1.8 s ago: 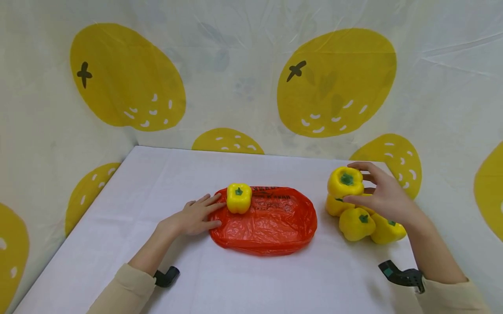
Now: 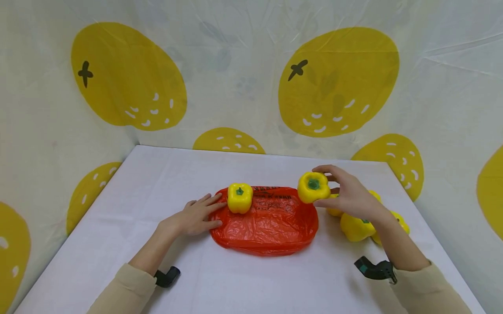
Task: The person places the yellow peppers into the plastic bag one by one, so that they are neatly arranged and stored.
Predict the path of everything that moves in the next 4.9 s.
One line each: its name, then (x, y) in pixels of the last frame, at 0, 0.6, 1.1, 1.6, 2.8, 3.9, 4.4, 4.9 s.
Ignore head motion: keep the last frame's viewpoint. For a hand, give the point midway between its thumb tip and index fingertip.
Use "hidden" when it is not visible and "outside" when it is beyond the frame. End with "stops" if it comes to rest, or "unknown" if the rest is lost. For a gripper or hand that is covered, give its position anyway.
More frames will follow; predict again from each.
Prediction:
yellow bell pepper: (314, 188) (308, 190) (304, 191) (301, 194) (300, 197) (300, 198) (296, 199) (292, 197)
right hand: (319, 187) (314, 189) (308, 191) (305, 194) (304, 197) (303, 198) (300, 199) (297, 197)

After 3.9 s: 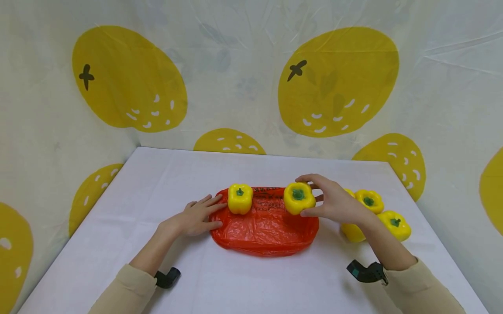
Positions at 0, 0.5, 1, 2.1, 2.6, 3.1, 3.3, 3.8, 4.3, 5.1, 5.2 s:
yellow bell pepper: (299, 198) (296, 199) (292, 197) (276, 201) (266, 209) (256, 220) (252, 223) (244, 225) (241, 223) stops
right hand: (303, 198) (300, 199) (296, 197) (280, 201) (270, 210) (260, 220) (256, 224) (248, 226) (246, 224) stops

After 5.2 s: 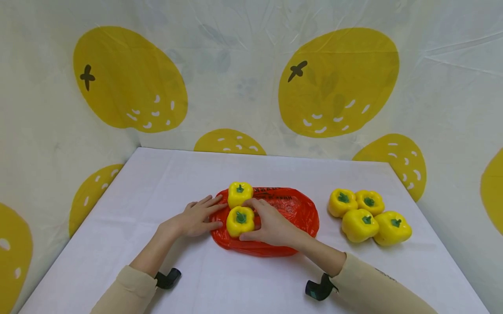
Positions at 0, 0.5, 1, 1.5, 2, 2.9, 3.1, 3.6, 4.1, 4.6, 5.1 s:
right hand: (245, 222) (245, 222) (244, 223) (245, 223) (244, 221) (253, 215) (259, 212) (275, 204) (291, 201) (307, 196) (321, 193)

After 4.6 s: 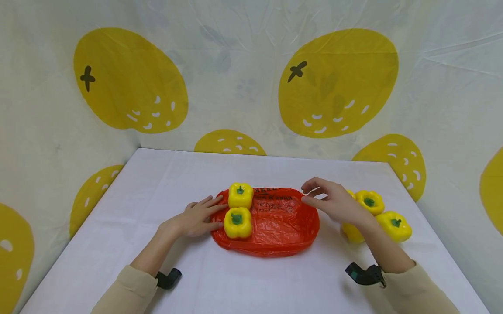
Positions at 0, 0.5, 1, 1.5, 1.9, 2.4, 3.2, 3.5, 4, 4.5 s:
right hand: (308, 197) (321, 193) (329, 190) (333, 190) (340, 188) (355, 189) (368, 191) (372, 193) (393, 207) (400, 226)

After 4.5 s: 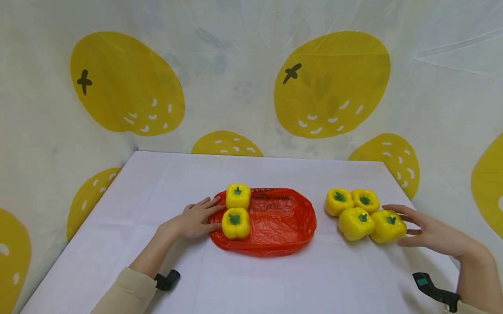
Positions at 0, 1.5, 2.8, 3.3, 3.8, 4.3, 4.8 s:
yellow bell pepper: (387, 227) (396, 215) (357, 193) (332, 187) (305, 191) (284, 195) (272, 196)
right hand: (395, 223) (407, 212) (366, 192) (340, 186) (312, 190) (291, 193) (278, 195)

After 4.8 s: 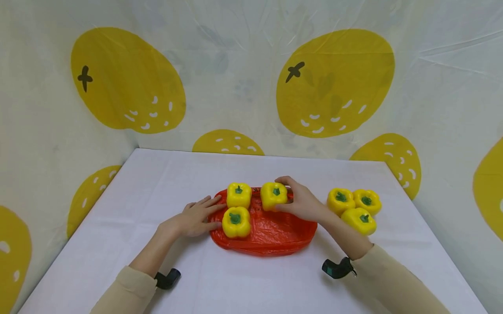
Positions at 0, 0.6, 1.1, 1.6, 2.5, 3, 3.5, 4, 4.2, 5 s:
right hand: (279, 195) (270, 196) (271, 196) (282, 196) (295, 193) (308, 192) (312, 192) (315, 191) (316, 192) (321, 191)

